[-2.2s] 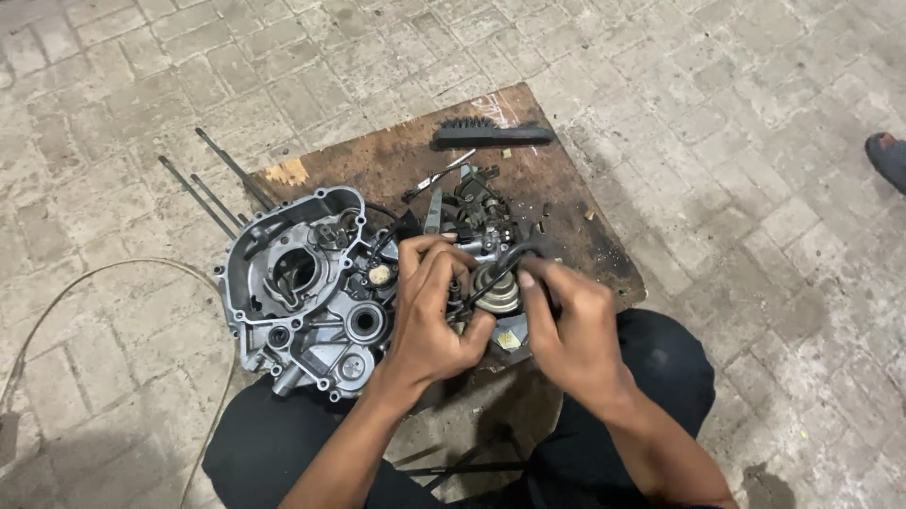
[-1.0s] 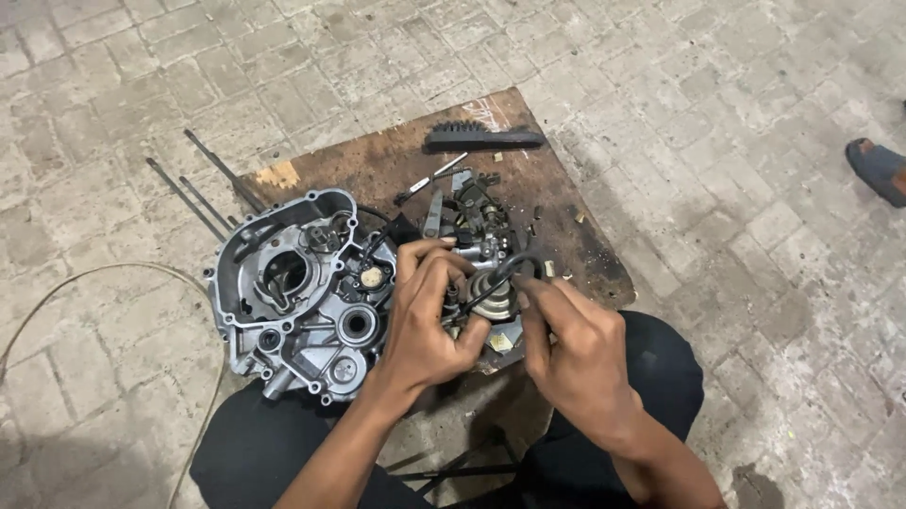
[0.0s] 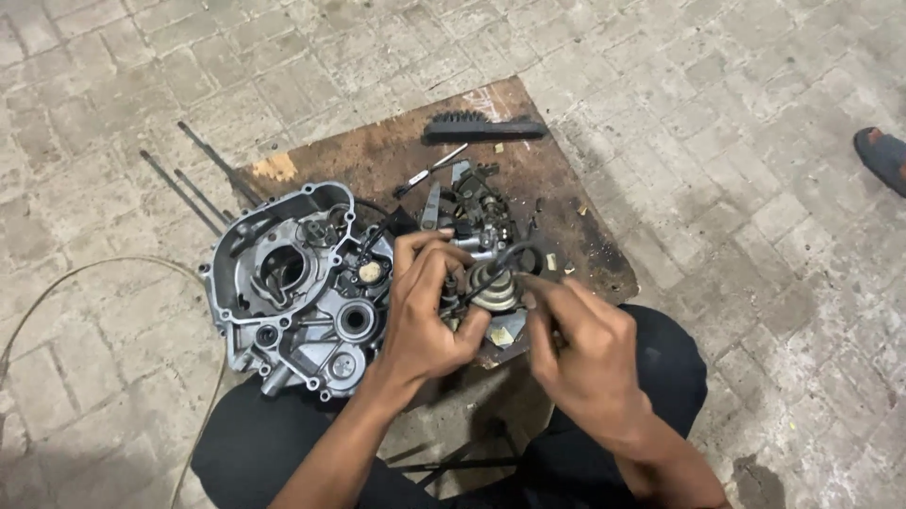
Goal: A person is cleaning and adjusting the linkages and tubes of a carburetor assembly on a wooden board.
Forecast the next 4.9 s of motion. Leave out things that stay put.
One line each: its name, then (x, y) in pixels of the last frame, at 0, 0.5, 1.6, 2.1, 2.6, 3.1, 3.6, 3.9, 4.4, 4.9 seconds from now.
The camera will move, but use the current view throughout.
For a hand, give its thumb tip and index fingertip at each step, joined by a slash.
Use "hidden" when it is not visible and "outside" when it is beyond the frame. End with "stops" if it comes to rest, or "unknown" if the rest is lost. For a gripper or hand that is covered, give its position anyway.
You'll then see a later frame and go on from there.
folded brown sandpaper: (521, 287) (521, 275) (521, 288) (553, 289) (524, 288) (525, 303) (523, 297) (519, 306) (532, 281) (526, 274)
left hand: (481, 304)/(471, 278) (489, 303)/(476, 284) (486, 302)/(470, 294) (462, 301)/(449, 286) (472, 306)/(460, 291) (472, 307)/(464, 290) (477, 294)/(469, 275) (469, 298)/(465, 272) (458, 288)/(445, 279) (455, 290)/(442, 280)
right hand: (534, 306)/(522, 279) (530, 290)/(519, 277) (526, 291)/(510, 281) (550, 296)/(533, 284) (530, 305)/(519, 278) (538, 324)/(524, 299) (531, 314)/(523, 295) (520, 326)/(510, 306) (547, 284)/(527, 277) (542, 274)/(522, 264)

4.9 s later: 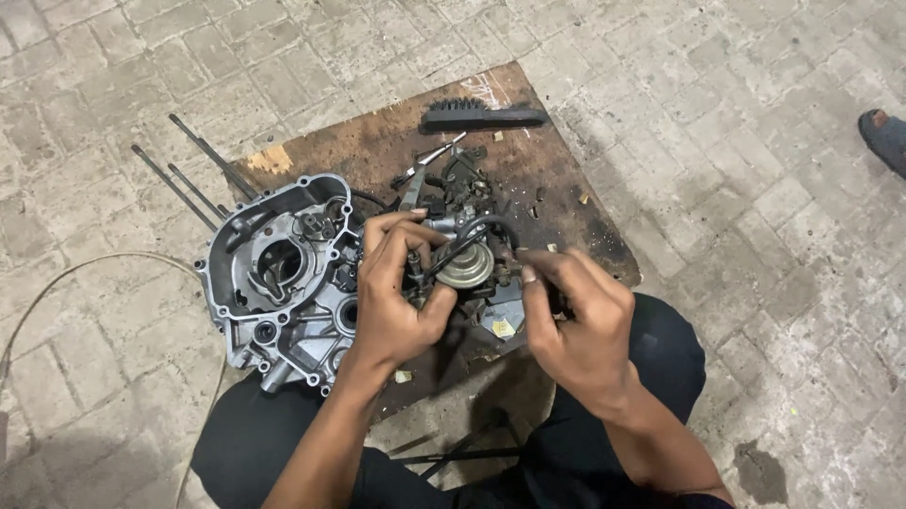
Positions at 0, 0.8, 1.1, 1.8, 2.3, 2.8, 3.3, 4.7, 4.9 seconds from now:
metal carburetor assembly: (454, 232) (458, 235) (460, 237) (460, 238) (465, 240) (467, 241) (483, 243) (515, 246) (505, 239)
folded brown sandpaper: (518, 263) (491, 291) (484, 309) (486, 300) (493, 304) (532, 274) (535, 285) (635, 247) (597, 266)
left hand: (447, 280)/(434, 271) (457, 287)/(442, 280) (459, 287)/(443, 281) (453, 284)/(441, 276) (457, 288)/(441, 279) (462, 289)/(449, 278) (485, 290)/(473, 280) (511, 286)/(512, 258) (501, 277)/(495, 256)
right hand: (534, 263)/(514, 253) (511, 281)/(496, 286) (513, 286)/(494, 299) (516, 274)/(499, 284) (513, 282)/(502, 293) (560, 283)/(554, 269) (540, 293)/(529, 282) (654, 227)/(623, 249) (637, 229)/(578, 274)

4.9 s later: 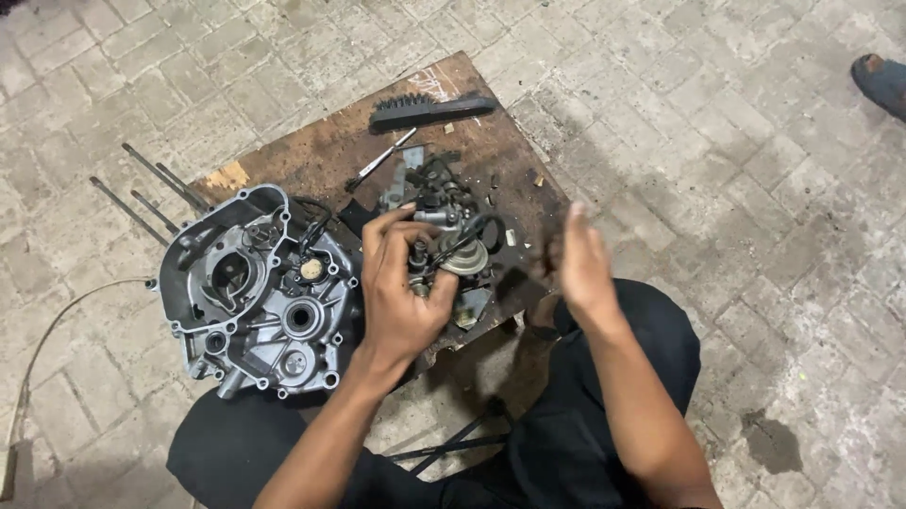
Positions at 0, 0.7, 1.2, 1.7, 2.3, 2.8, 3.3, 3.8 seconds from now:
metal carburetor assembly: (446, 229) (466, 253) (472, 251) (481, 257) (473, 248) (460, 236) (471, 228) (469, 226)
folded brown sandpaper: (555, 247) (530, 243) (539, 208) (535, 210) (541, 181) (553, 183) (558, 205) (508, 250)
left hand: (446, 267)/(437, 246) (533, 332)/(512, 325) (539, 330)/(538, 301) (476, 221)/(429, 149) (431, 219)/(457, 181) (409, 212)/(417, 181) (419, 200)/(427, 182) (430, 212)/(418, 178)
right hand: (588, 206)/(539, 257) (538, 240)/(529, 278) (540, 219)/(529, 225) (536, 224)/(518, 219) (525, 176)/(518, 174) (550, 182)/(546, 186) (549, 213)/(547, 203) (507, 253)/(498, 248)

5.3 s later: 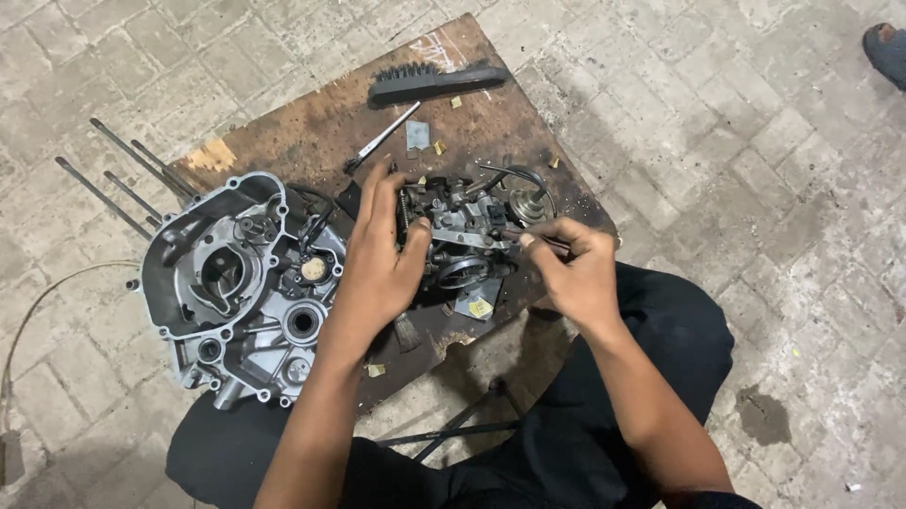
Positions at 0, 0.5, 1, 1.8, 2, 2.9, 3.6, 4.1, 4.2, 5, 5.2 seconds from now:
folded brown sandpaper: (535, 245) (521, 244) (516, 241) (521, 257) (520, 249) (521, 257) (542, 251) (537, 250) (540, 251) (527, 284) (523, 289)
left hand: (425, 218)/(408, 172) (421, 218)/(405, 173) (421, 216)/(406, 173) (425, 218)/(407, 175) (426, 219)/(407, 177) (451, 225)/(431, 173) (537, 300)/(530, 263) (526, 288)/(511, 267) (511, 280)/(511, 268) (492, 285)/(498, 272) (494, 293)/(498, 281)
right hand: (529, 239)/(526, 240) (517, 245)/(521, 261) (521, 241)/(530, 257) (517, 259)/(509, 256) (517, 246)/(506, 245) (529, 264)/(528, 247) (553, 221)/(550, 238) (543, 240)/(564, 245) (543, 245)/(562, 228) (511, 303)/(527, 286) (508, 302)/(523, 295)

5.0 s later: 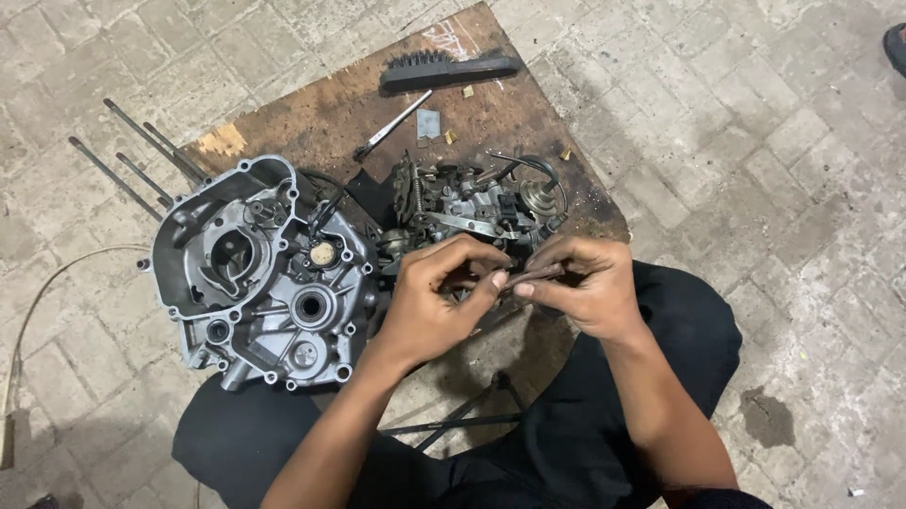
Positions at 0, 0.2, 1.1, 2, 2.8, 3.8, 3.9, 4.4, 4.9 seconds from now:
folded brown sandpaper: (534, 274) (530, 279) (507, 279) (511, 267) (535, 222) (528, 238) (525, 236) (525, 240) (518, 247)
left hand: (501, 272)/(508, 259) (503, 279)/(507, 267) (498, 283)/(509, 274) (486, 286)/(499, 279) (469, 251)/(478, 242) (488, 264)/(495, 215) (487, 265)/(494, 216) (484, 268)/(496, 219) (479, 266)/(496, 219)
right hand: (517, 292)/(534, 277) (514, 291)/(529, 285) (516, 277)/(525, 303) (517, 279)/(514, 290) (534, 241)/(546, 239) (533, 247)/(521, 240) (531, 240)/(522, 238) (526, 244)/(523, 248) (513, 252)/(524, 259)

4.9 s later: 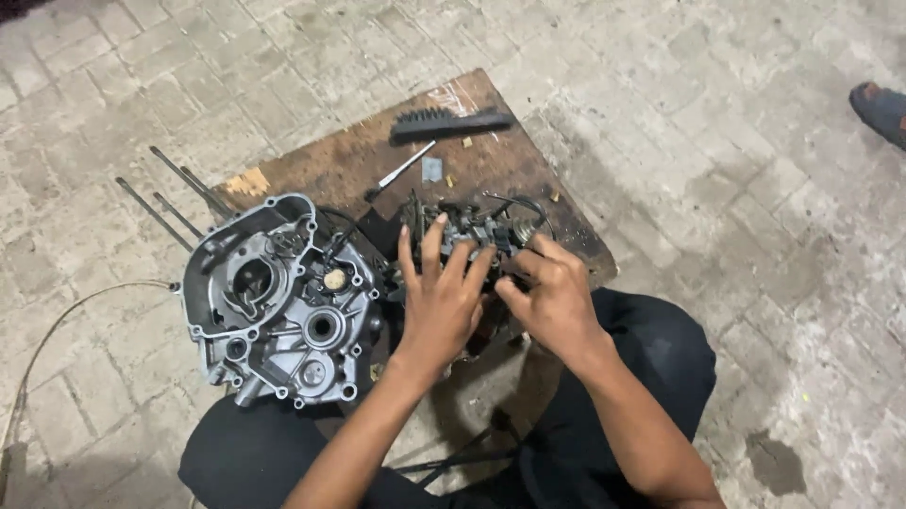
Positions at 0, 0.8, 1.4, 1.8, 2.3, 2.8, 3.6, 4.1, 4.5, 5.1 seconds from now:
folded brown sandpaper: (510, 273) (525, 264) (520, 255) (526, 257) (517, 255) (515, 257) (510, 282) (518, 259) stops
left hand: (476, 293)/(490, 249) (483, 295)/(488, 254) (484, 294)/(489, 252) (484, 294)/(488, 251) (483, 294)/(488, 251) (477, 295)/(489, 247) (475, 290)/(490, 247) (479, 264)/(475, 221) (490, 259)/(454, 208) (491, 260)/(459, 236)
right hand: (506, 277)/(515, 283) (522, 273)/(523, 266) (520, 261)/(515, 258) (524, 261)/(520, 257) (517, 263)/(511, 259) (510, 265)/(508, 261) (506, 287)/(504, 286) (527, 270)/(518, 267) (521, 261)/(511, 259) (516, 258)/(509, 261)

